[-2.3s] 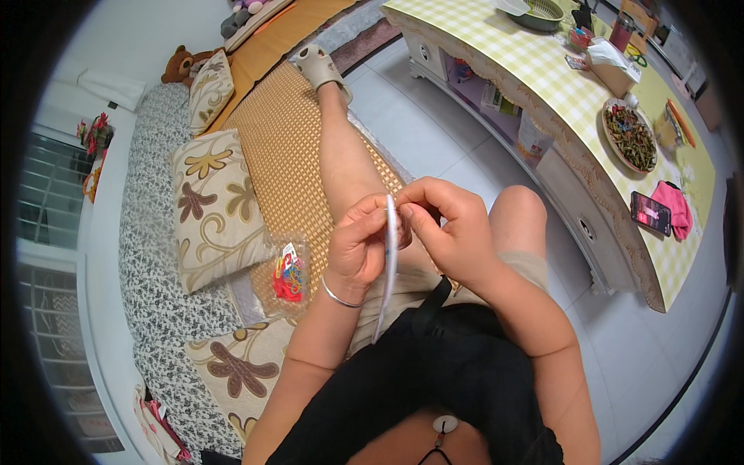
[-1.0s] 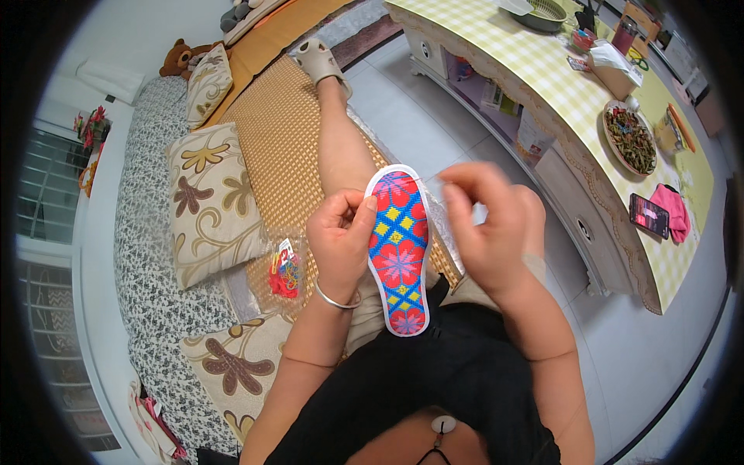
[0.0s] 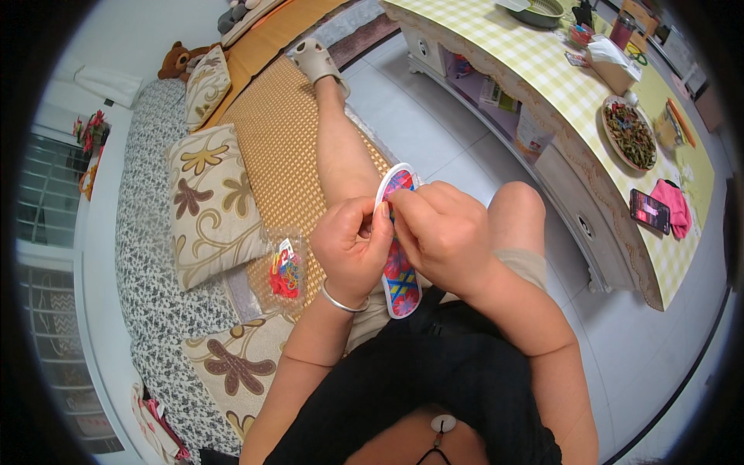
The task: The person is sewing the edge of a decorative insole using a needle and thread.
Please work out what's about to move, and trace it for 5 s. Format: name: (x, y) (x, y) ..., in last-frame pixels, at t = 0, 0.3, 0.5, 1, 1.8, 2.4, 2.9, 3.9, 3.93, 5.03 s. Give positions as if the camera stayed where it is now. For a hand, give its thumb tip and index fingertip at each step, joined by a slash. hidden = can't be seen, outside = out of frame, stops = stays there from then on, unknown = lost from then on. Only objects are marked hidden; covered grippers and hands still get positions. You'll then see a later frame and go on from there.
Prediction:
colorful embroidered insole: (398, 253) (398, 253) (403, 249) (400, 247) (396, 245) (400, 249) (400, 252) (403, 254) (402, 253) (420, 259)
needle with pink thread: (388, 200) (389, 199) (401, 188) (389, 197) (392, 202) (405, 192) (393, 198) (395, 205) (394, 205) (444, 182)
right hand: (400, 216)/(411, 215) (400, 211)/(407, 209) (413, 205)/(418, 194) (404, 208)/(410, 203) (406, 210)/(404, 200) (413, 206)/(418, 195) (407, 209)/(410, 200) (402, 211)/(407, 205) (401, 211)/(407, 205) (459, 167)/(449, 166)

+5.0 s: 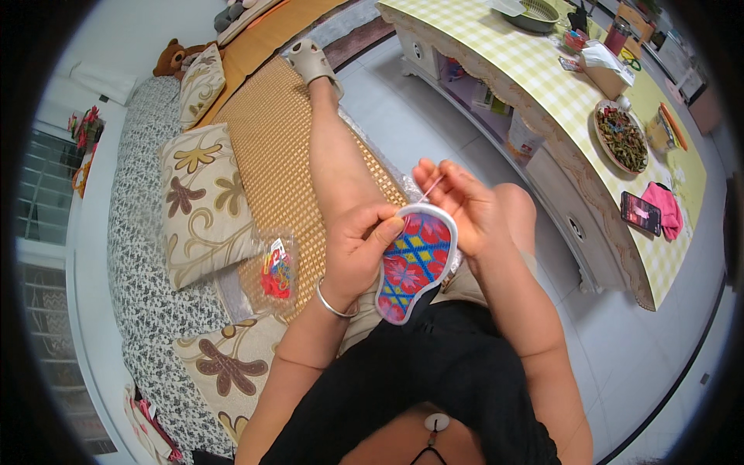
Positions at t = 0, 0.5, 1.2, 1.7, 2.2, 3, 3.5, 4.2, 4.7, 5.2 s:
colorful embroidered insole: (414, 258) (373, 260) (360, 263) (391, 262) (393, 255) (392, 250) (392, 253) (394, 251) (390, 243) (406, 245)
needle with pink thread: (437, 183) (474, 175) (373, 211) (398, 194) (400, 195) (471, 168) (381, 201) (385, 199) (387, 202) (385, 192)
left hand: (398, 222)/(404, 219) (370, 204)/(381, 220) (366, 211)/(380, 230) (383, 208)/(392, 210) (383, 201)/(387, 204) (367, 203)/(366, 207) (371, 206)/(372, 207) (377, 205)/(376, 205) (382, 211)/(376, 208) (375, 209)/(382, 200)
right hand: (452, 168)/(443, 166) (488, 167)/(483, 162) (391, 218)/(388, 213) (410, 202)/(406, 203) (421, 196)/(419, 179) (493, 175)/(492, 164) (398, 210)/(396, 201) (401, 208)/(401, 200) (401, 210)/(408, 207) (413, 192)/(402, 185)

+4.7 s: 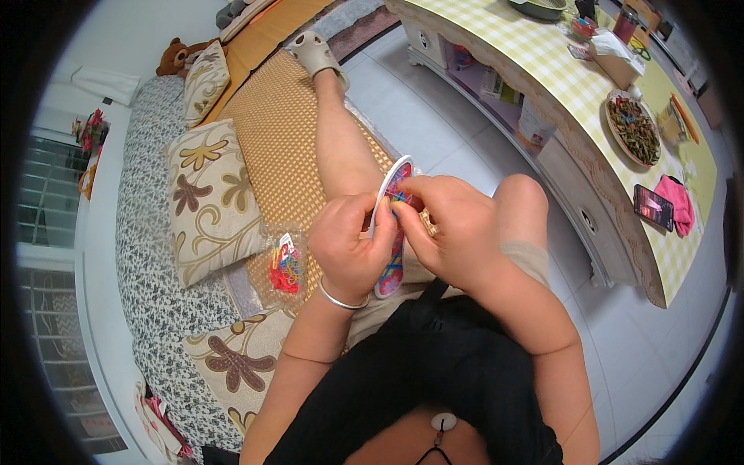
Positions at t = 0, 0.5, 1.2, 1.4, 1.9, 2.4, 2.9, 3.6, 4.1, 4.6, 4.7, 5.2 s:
colorful embroidered insole: (396, 239) (413, 241) (349, 256) (356, 258) (358, 262) (376, 258) (399, 252) (395, 245) (398, 250) (399, 250) (399, 250) (398, 272)
needle with pink thread: (392, 198) (390, 187) (514, 138) (380, 197) (368, 203) (387, 201) (398, 193) (574, 142) (391, 195) (392, 195) (391, 196) (381, 197)
left hand: (387, 206)/(381, 203) (380, 205)/(387, 195) (341, 197)/(349, 214) (354, 199)/(361, 218) (366, 204)/(374, 223) (371, 205)/(385, 217) (382, 197)/(390, 201) (370, 196)/(368, 204) (379, 199)/(378, 205) (380, 200)/(381, 205) (380, 202)/(379, 206) (368, 199)/(368, 202)
right hand: (407, 205)/(415, 202) (420, 186)/(408, 179) (527, 137)/(523, 127) (401, 200)/(400, 190) (392, 208)/(383, 198) (405, 204)/(400, 196) (424, 177)/(420, 173) (629, 142)/(626, 115) (408, 205)/(408, 196) (410, 207)/(410, 196) (408, 207)/(410, 199) (388, 212)/(397, 205)

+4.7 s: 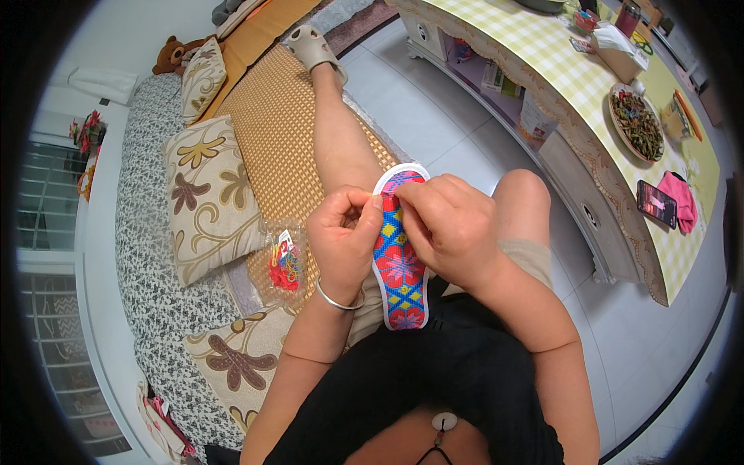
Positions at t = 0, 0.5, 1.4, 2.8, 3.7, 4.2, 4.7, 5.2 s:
colorful embroidered insole: (399, 249) (398, 270) (397, 224) (415, 245) (365, 257) (358, 263) (365, 265) (399, 264)
needle with pink thread: (391, 193) (380, 194) (363, 195) hidden (530, 146) (369, 210) (376, 208) (406, 194)
left hand: (379, 198)/(379, 202) (367, 196)/(368, 199) (346, 189)/(354, 189) (389, 203)/(392, 204) (354, 199)/(366, 210) (362, 209)/(369, 227) (363, 209)/(373, 225) (389, 209)/(395, 211)
right hand: (409, 204)/(410, 196) (387, 209)/(397, 203) (419, 169)/(418, 167) (413, 185)/(407, 181) (545, 140)/(539, 127) (393, 211)/(383, 206) (402, 210)/(390, 202) (416, 200)/(408, 199)

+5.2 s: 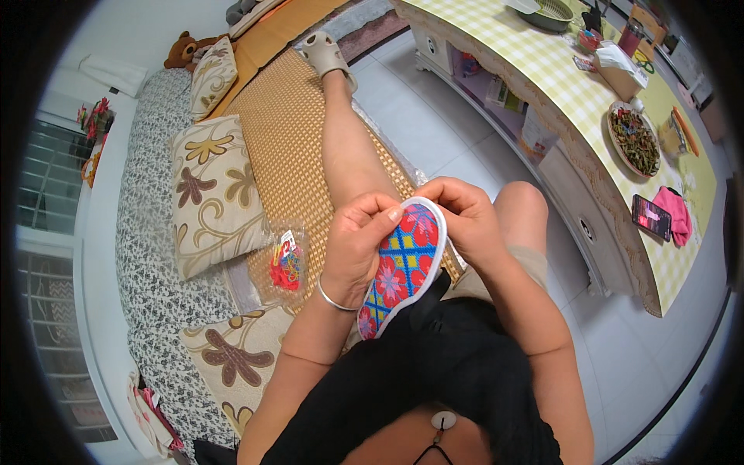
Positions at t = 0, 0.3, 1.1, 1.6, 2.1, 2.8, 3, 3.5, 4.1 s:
colorful embroidered insole: (405, 262) (410, 259) (392, 245) (399, 248) (402, 250) (409, 231) (422, 249) (407, 245) (383, 252)
needle with pink thread: (413, 196) (417, 194) (576, 153) (398, 197) (400, 197) (393, 219) (407, 200) (533, 165) (420, 196)
left hand: (397, 209)/(403, 212) (404, 208)/(407, 210) (371, 195)/(368, 201) (382, 199)/(377, 205) (389, 205)/(383, 209) (379, 204)/(381, 196) (399, 212)/(405, 208) (386, 202)/(388, 205) (376, 194)/(388, 203)
right hand: (422, 203)/(414, 202) (426, 199)/(418, 198) (608, 146)/(602, 133) (414, 207)/(414, 196) (414, 211)/(418, 203) (445, 185)/(445, 175) (424, 197)/(414, 196) (563, 145)/(556, 135) (432, 197)/(428, 197)

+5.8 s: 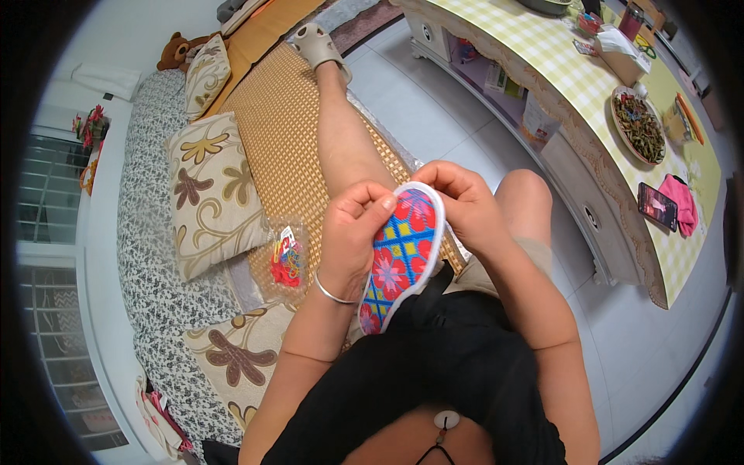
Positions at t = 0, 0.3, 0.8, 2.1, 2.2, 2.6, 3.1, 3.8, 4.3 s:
colorful embroidered insole: (403, 253) (408, 253) (396, 254) (394, 245) (395, 244) (396, 256) (386, 252) (422, 246) (426, 247)
needle with pink thread: (409, 183) (409, 189) (394, 197) (391, 192) (392, 191) hidden hidden (424, 188) (424, 188)
left hand: (385, 192)/(392, 196) (398, 203)/(401, 208) (386, 195)/(386, 201) (376, 196)/(369, 204) (377, 197)/(370, 204) (378, 207)/(374, 208) (368, 198)/(367, 204) (395, 202)/(399, 193) (404, 210)/(407, 205)
right hand: (415, 195)/(410, 190) (416, 197)/(409, 193) (411, 197)/(413, 182) (405, 204)/(409, 193) (406, 206)/(410, 197) (400, 212)/(409, 204) (398, 207)/(414, 207) (421, 189)/(409, 189) (438, 178)/(432, 182)

